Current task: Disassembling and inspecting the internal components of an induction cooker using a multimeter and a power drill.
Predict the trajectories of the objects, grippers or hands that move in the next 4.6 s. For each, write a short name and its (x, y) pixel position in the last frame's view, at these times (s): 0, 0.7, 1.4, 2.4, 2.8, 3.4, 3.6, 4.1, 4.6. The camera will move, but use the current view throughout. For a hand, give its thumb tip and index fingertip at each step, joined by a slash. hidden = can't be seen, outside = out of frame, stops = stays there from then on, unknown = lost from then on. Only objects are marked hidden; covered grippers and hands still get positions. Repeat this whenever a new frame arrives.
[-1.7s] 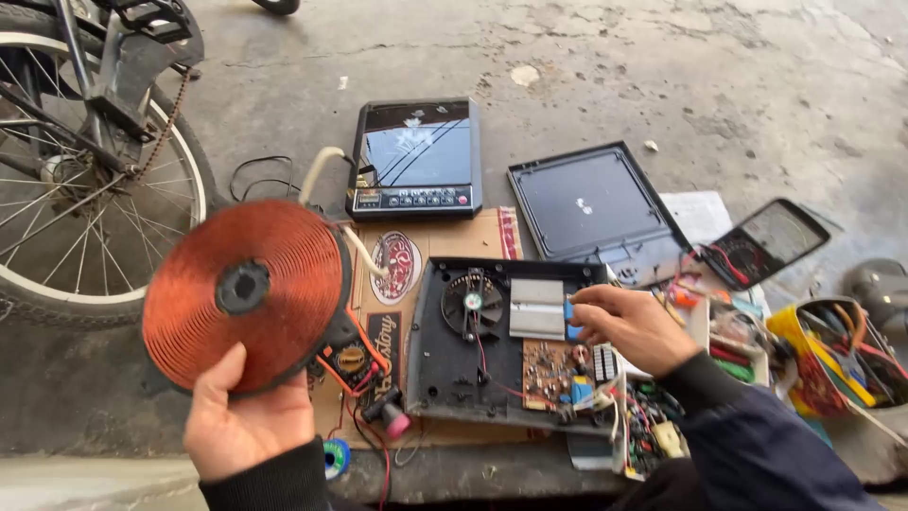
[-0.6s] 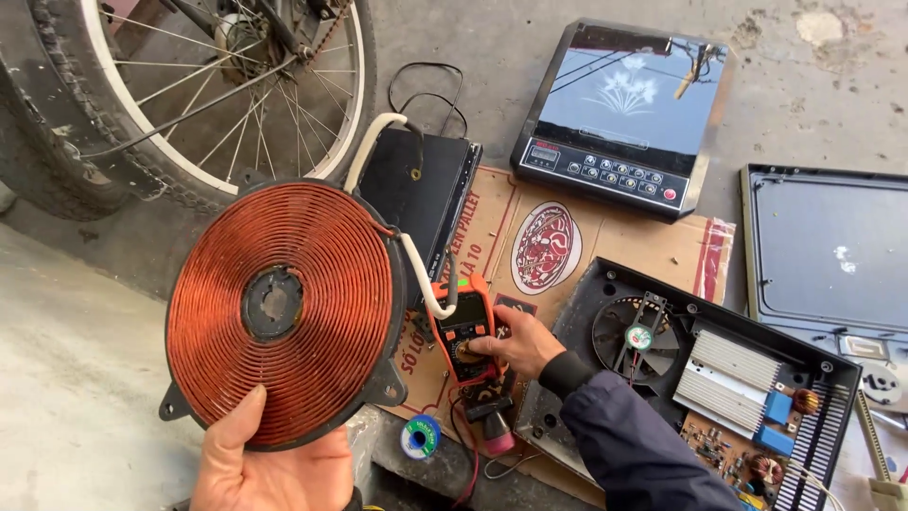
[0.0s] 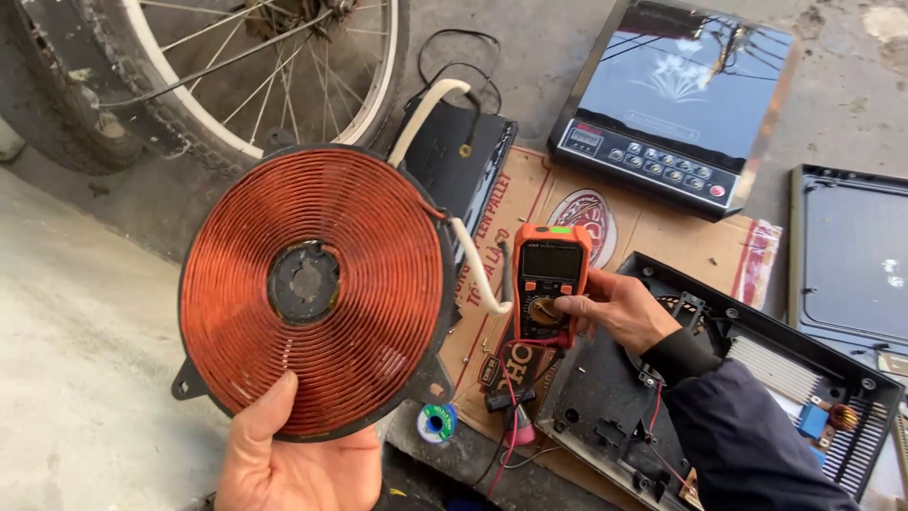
round copper induction coil: (304, 282) (285, 278) (271, 298) (307, 286) (367, 265) (515, 327) (643, 374) (779, 413) (804, 379)
orange digital multimeter: (549, 284) (480, 329) (548, 297) (609, 286) stops
left hand: (288, 391)/(260, 315) (276, 397)/(236, 313) (276, 403)/(253, 328) (302, 376)/(306, 341) (347, 359)/(357, 315) (449, 407)/(468, 347) (561, 444)/(560, 374) (714, 426)/(710, 408) (747, 399)/(739, 376)
right hand: (565, 307)/(556, 290) (499, 355)/(487, 328) (558, 318)/(555, 298) (459, 354)/(450, 333) (449, 346)/(447, 326) (621, 407)/(615, 394) outside outside outside

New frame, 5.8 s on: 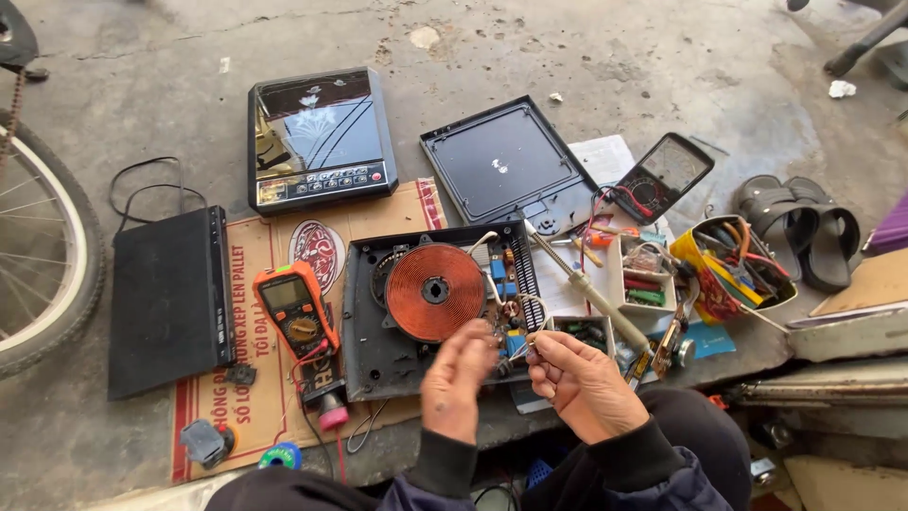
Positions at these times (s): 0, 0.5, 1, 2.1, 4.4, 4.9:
yellow and black cordless drill: hidden hidden (766, 510) (678, 479) hidden hidden
left hand: (479, 349)/(484, 328) (513, 389)/(510, 371) (524, 400)/(519, 366) (455, 351)/(457, 335) (415, 356)/(426, 344) (426, 361)/(435, 346)
right hand: (549, 343)/(532, 336) (526, 380)/(512, 385) (524, 374)/(518, 350) outside unknown

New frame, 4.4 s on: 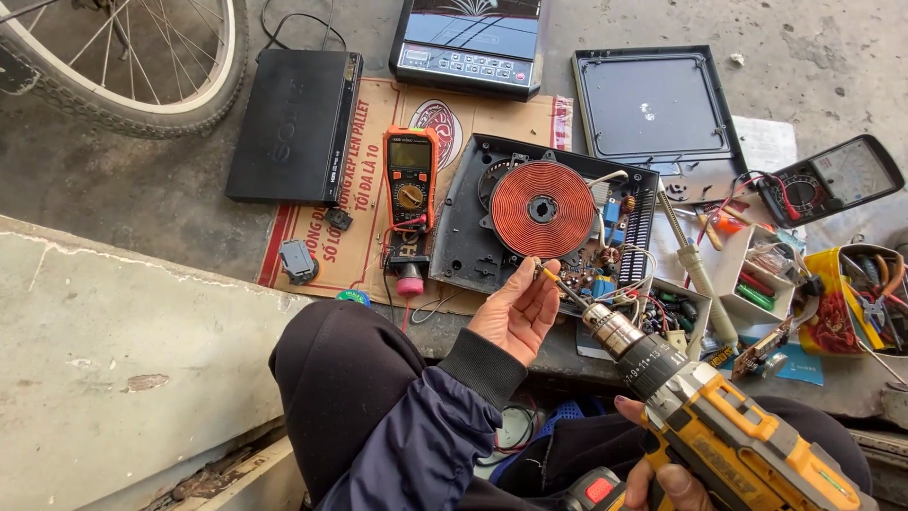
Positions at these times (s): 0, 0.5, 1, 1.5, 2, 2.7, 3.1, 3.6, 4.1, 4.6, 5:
yellow and black cordless drill: hidden hidden (711, 468) (756, 407) (776, 256) (731, 265) (721, 255) (712, 244) (707, 240) (701, 171) (701, 167)
left hand: (524, 264)/(534, 260) (533, 272)/(542, 263) (554, 280)/(565, 277) (574, 288)/(573, 276) (550, 212)/(546, 210) (612, 187)/(609, 186) (616, 192)/(609, 194) (613, 192)/(607, 197) (614, 192)/(609, 199) (623, 187)/(616, 186) (528, 157)/(519, 157)

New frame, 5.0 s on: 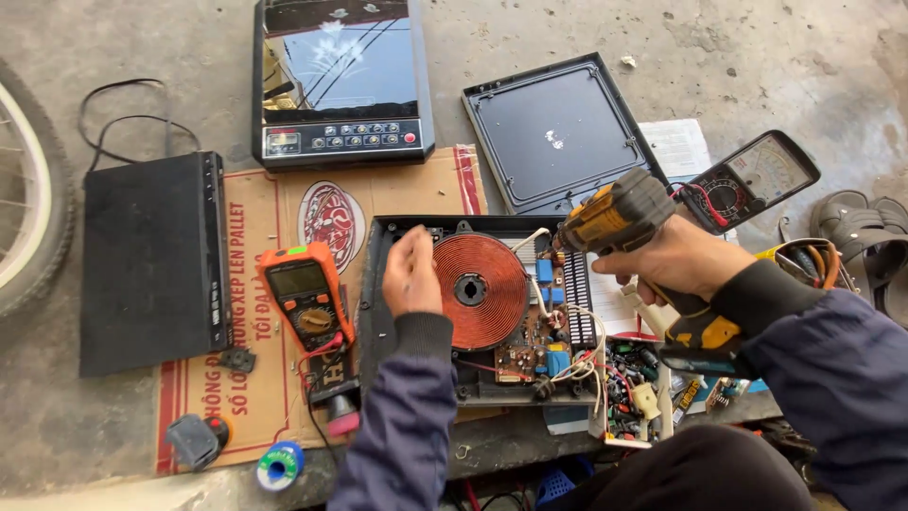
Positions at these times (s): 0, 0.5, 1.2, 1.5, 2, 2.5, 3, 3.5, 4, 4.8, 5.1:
yellow and black cordless drill: (620, 220) (617, 215) (606, 210) (603, 204) (600, 205) (578, 223) (644, 194) outside outside outside outside
left hand: (428, 235)/(419, 229) (464, 420)/(459, 392) (481, 445)/(498, 444) (484, 462)/(487, 430) (494, 451)/(499, 444) (496, 450)/(501, 434) (469, 435)/(472, 426) (448, 429)/(462, 415) (453, 419)/(464, 409) (473, 432)/(484, 413) (540, 385)/(551, 363)
right hand: (600, 267)/(604, 256) (605, 268)/(605, 261) (600, 261)/(599, 252) (600, 259)/(596, 245) (595, 257)/(595, 242) (602, 271)/(584, 245) (650, 266)/(641, 213) outside/(659, 502) outside/(677, 510) outside outside/(681, 505)

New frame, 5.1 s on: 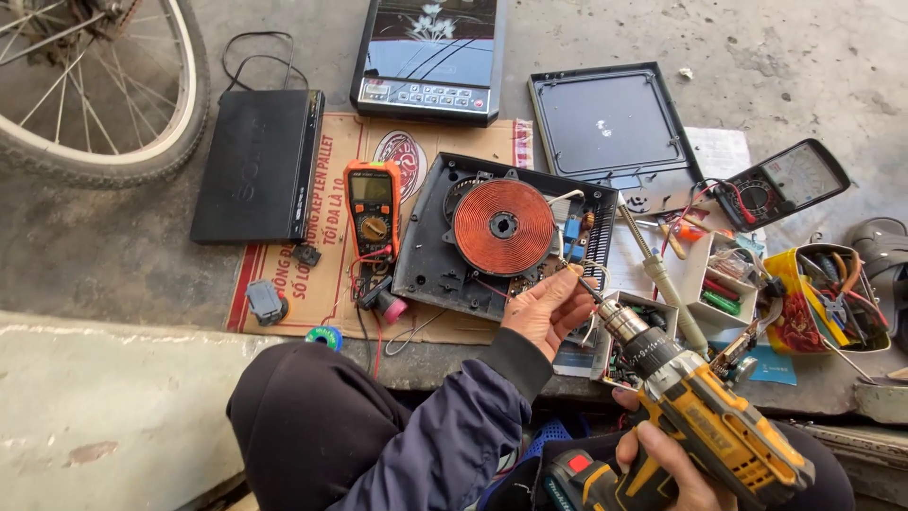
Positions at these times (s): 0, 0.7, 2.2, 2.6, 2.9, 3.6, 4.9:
yellow and black cordless drill: (707, 414) (734, 287) (682, 266) (681, 268) (678, 267) (663, 253) (649, 210)
left hand: (564, 277)/(576, 269) (564, 267)/(553, 269) (559, 273)/(556, 267) (560, 273)/(557, 266) (557, 272)/(555, 266) (561, 271)/(561, 264) (571, 262)/(570, 266)
right hand: (653, 430)/(664, 381) (690, 302)/(694, 273) (646, 289)/(644, 279) (645, 292)/(643, 281) (645, 292)/(640, 284) (636, 283)/(633, 275) (641, 248)/(635, 238)

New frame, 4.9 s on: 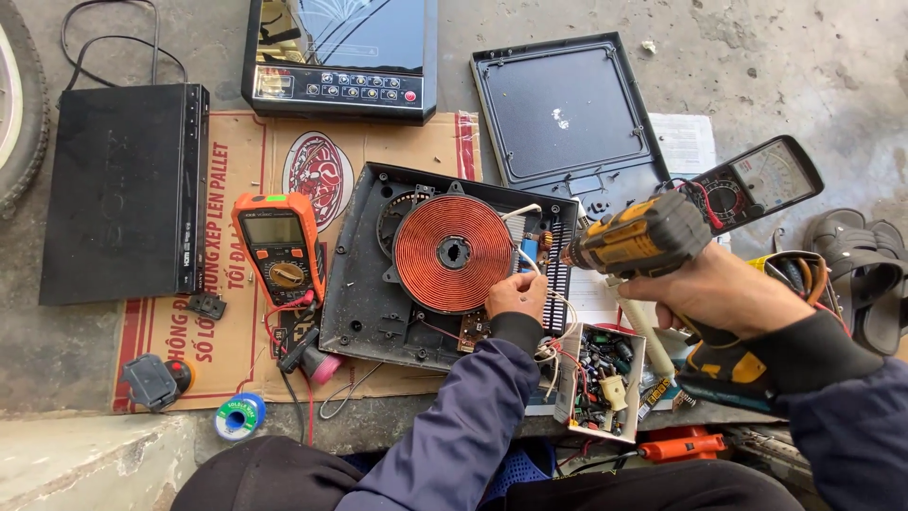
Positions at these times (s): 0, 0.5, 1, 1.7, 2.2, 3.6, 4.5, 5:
black cooker base with circuit board: (453, 274) (453, 274) (453, 274) (453, 274) (453, 274) (453, 274) (464, 224) (471, 225)
yellow and black cordless drill: (641, 241) (644, 245) (642, 248) (638, 241) (639, 236) (619, 282) outside outside
left hand: (540, 280)/(538, 280) (545, 281)/(541, 284) (542, 285)/(544, 286) (542, 287)/(544, 287) (541, 286)/(544, 287) (536, 283)/(537, 287) (431, 273)/(429, 257) (431, 313)/(426, 293)
right hand: (632, 296)/(622, 272) (635, 301)/(626, 287) (636, 305)/(629, 287) (634, 298)/(624, 275) (633, 295)/(624, 274) (636, 325)/(601, 256) outside outside

